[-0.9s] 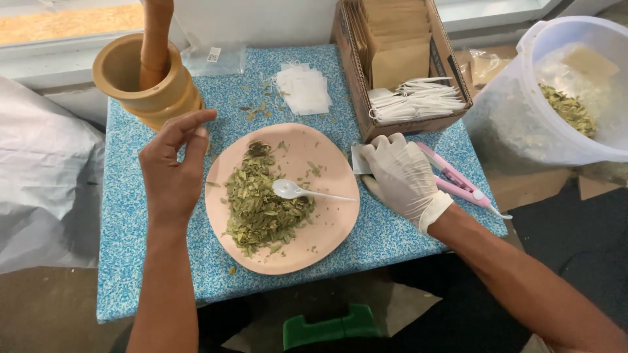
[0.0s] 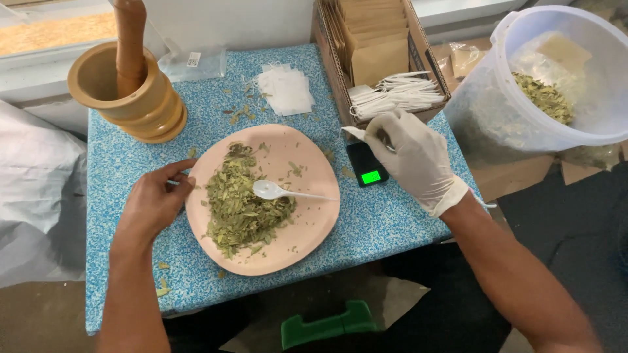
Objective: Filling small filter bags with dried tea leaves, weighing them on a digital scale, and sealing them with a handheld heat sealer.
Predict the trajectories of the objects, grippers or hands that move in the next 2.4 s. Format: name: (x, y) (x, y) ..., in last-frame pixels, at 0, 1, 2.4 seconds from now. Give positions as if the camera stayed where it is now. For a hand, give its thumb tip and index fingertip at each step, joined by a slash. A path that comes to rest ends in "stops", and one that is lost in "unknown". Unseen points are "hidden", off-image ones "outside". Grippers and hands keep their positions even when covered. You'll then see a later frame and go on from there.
filled white tea filter bag: (365, 136) (366, 157) (366, 156)
left hand: (196, 182)/(199, 166) (164, 161)/(163, 144) (169, 153)/(193, 152)
right hand: (366, 135)/(372, 131) (382, 154)/(381, 146) (363, 167)/(367, 148)

